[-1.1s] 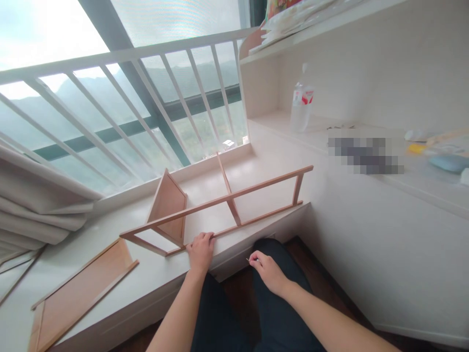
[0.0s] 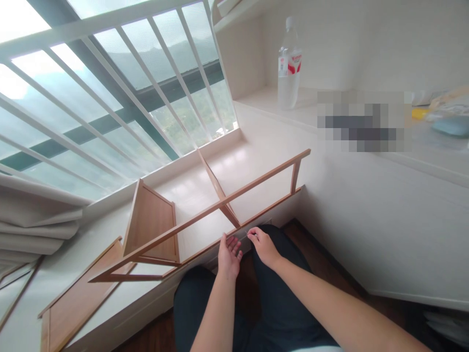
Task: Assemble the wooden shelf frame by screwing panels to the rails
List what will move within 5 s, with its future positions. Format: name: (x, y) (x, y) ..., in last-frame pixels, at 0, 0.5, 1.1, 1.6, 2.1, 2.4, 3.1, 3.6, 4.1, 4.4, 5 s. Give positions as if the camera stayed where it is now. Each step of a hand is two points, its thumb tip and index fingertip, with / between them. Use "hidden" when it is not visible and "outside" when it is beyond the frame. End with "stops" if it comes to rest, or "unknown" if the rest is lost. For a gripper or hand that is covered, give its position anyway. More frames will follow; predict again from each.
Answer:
partly assembled wooden shelf frame: (221, 203) (221, 202) (226, 212) (226, 212) stops
left hand: (224, 232)/(234, 236) (227, 232)/(230, 236) (229, 239)/(235, 245) (237, 233)/(242, 234) (238, 231)/(242, 234) (238, 231)/(242, 234) (238, 231)/(242, 235) (238, 231)/(242, 234) (237, 229)/(244, 232) (236, 229)/(245, 232) (235, 235)/(246, 235)
right hand: (249, 234)/(248, 236) (251, 234)/(250, 237) (253, 237)/(251, 240) (254, 243)/(253, 245) (252, 239)/(249, 240) (249, 237)/(249, 239) stops

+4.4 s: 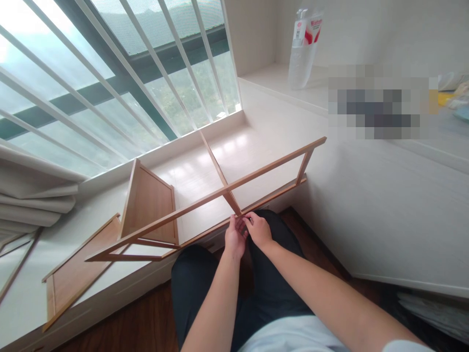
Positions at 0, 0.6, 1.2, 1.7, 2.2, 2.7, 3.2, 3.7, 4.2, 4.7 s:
silver L-shaped hex key: hidden hidden hidden hidden (248, 241) (252, 233) (251, 227) (249, 226) stops
left hand: (233, 212)/(241, 216) (231, 218)/(242, 219) (242, 239)/(244, 235) (251, 246)/(250, 244) (244, 237)/(247, 235) (247, 225)/(248, 225) (247, 219)/(249, 220) stops
right hand: (245, 219)/(244, 219) (245, 219)/(244, 220) (249, 229)/(248, 222) (253, 249)/(249, 229) (253, 246)/(249, 240) (257, 235)/(255, 236) (255, 229)/(256, 230) (253, 229)/(255, 229) stops

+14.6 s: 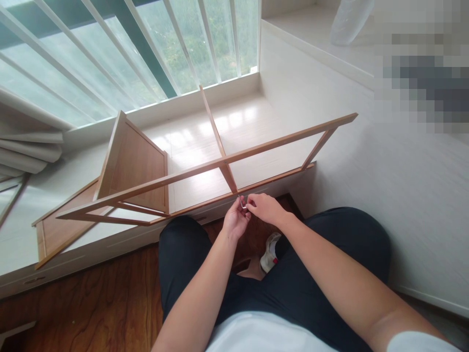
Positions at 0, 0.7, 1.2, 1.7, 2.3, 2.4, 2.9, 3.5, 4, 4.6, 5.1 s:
right hand: (249, 205)/(250, 207) (249, 207)/(250, 211) (247, 208)/(247, 211) (245, 212)/(250, 218) (249, 205)/(251, 211) (249, 204)/(251, 209) (249, 205)/(252, 210) (253, 207)/(255, 210) (254, 205)/(254, 210) (254, 204)/(256, 209) (254, 207)/(254, 214)

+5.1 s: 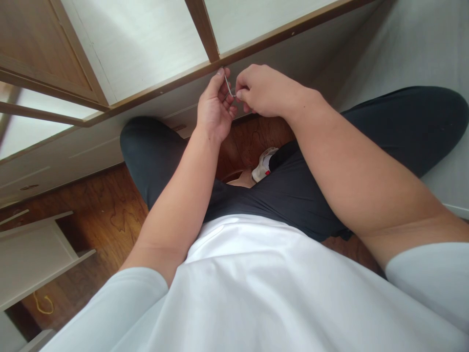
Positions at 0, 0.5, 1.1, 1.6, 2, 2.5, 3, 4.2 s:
right hand: (242, 95)/(242, 109) (244, 95)/(243, 104) (243, 84)/(241, 97) (246, 84)/(243, 94) (247, 92)/(244, 101) (243, 95)/(241, 106) (247, 93)/(241, 102) (240, 78)/(239, 91)

